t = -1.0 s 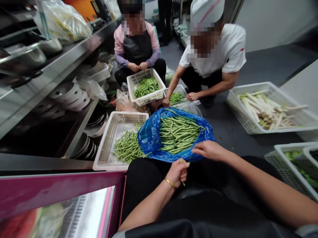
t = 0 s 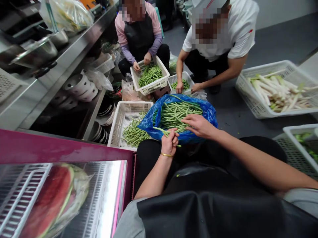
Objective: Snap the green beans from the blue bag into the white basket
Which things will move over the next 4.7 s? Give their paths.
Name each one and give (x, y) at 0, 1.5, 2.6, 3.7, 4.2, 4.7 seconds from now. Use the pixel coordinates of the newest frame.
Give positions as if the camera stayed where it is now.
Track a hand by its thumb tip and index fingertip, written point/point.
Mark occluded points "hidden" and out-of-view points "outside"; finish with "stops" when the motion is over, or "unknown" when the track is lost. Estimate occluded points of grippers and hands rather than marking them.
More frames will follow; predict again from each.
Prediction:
bunch of green bean pieces: (171, 137) (190, 157) (174, 156) (190, 136) (130, 124) (182, 130)
long green bean: (164, 132) (187, 139) (184, 146) hidden hidden hidden
left hand: (174, 129)/(175, 129) (200, 158)/(198, 166) (180, 153)/(179, 156) (205, 134)/(199, 127) (132, 111)/(133, 112) (189, 125)/(189, 125)
right hand: (189, 126)/(185, 123) (193, 132)/(190, 135) (182, 141)/(185, 140) (211, 147)/(210, 143) unknown

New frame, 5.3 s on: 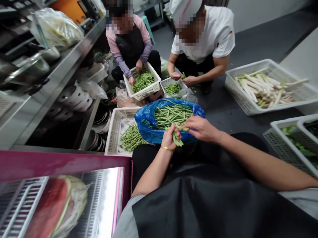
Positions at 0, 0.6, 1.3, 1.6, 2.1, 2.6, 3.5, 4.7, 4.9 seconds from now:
bunch of green bean pieces: (176, 138) (171, 140) (167, 142) (157, 131) (171, 142) (171, 141) (170, 154) (178, 144) (178, 147)
long thin green bean: (181, 128) (165, 128) (180, 131) (178, 134) (179, 134) (179, 134) (178, 140) hidden hidden
long green bean: hidden hidden hidden hidden hidden hidden hidden (162, 128) (178, 137)
left hand: (175, 123)/(179, 125) (171, 127)/(172, 126) (170, 129)/(172, 136) (159, 119)/(159, 124) (178, 134)/(172, 133) (175, 131)/(169, 133) (179, 151)/(177, 147) (182, 136)/(177, 135) (179, 137)/(175, 138)
right hand: (186, 127)/(184, 128) (181, 134)/(185, 139) (181, 121)/(179, 121) (177, 130)/(176, 131) (180, 130)/(180, 129) (177, 143)/(175, 143) (179, 151)/(181, 153) (184, 149)/(187, 155) (194, 132)/(195, 138)

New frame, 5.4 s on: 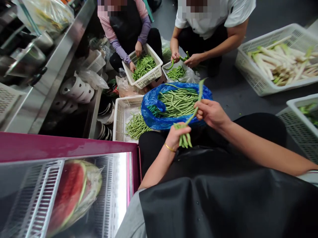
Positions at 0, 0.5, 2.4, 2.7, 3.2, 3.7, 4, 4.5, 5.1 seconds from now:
bunch of green bean pieces: (183, 136) (181, 134) (124, 113) hidden hidden hidden hidden hidden hidden
long green bean: (197, 106) (192, 117) hidden hidden hidden hidden hidden hidden hidden
curved green bean: hidden hidden hidden hidden (181, 118) (194, 112) (193, 119) (179, 136) (184, 125)
left hand: (191, 130)/(187, 131) (188, 128)/(183, 128) (133, 115)/(127, 113) (160, 111)/(158, 105) (187, 120)/(192, 125) (192, 123)/(198, 127) (189, 124)/(196, 129) (168, 114)/(170, 122) (191, 126)/(187, 134)
right hand: (192, 111)/(193, 114) (186, 122)/(188, 124) (198, 111)/(198, 109) (191, 106)/(196, 107) (198, 129)/(199, 133) (201, 103)/(196, 105) (203, 102)/(202, 105) (191, 129)/(183, 127) (189, 119)/(194, 126)

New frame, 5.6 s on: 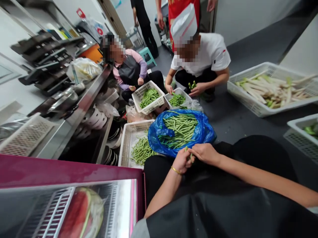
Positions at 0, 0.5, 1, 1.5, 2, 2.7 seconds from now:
curved green bean: (190, 155) (179, 149) (179, 145) (186, 149) (184, 150) (185, 147)
long green bean: hidden hidden (185, 143) (190, 144) (192, 143) (191, 149)
left hand: (192, 147)/(192, 153) (184, 145)/(183, 152) (185, 140)/(188, 141) (195, 148)/(196, 153) (193, 152)/(193, 157) (192, 145)/(191, 149)
right hand: (188, 148)/(194, 154) (192, 137)/(195, 138) (193, 149)/(197, 152) (199, 165)/(205, 168) (199, 147)/(194, 145) (193, 150)/(194, 147)

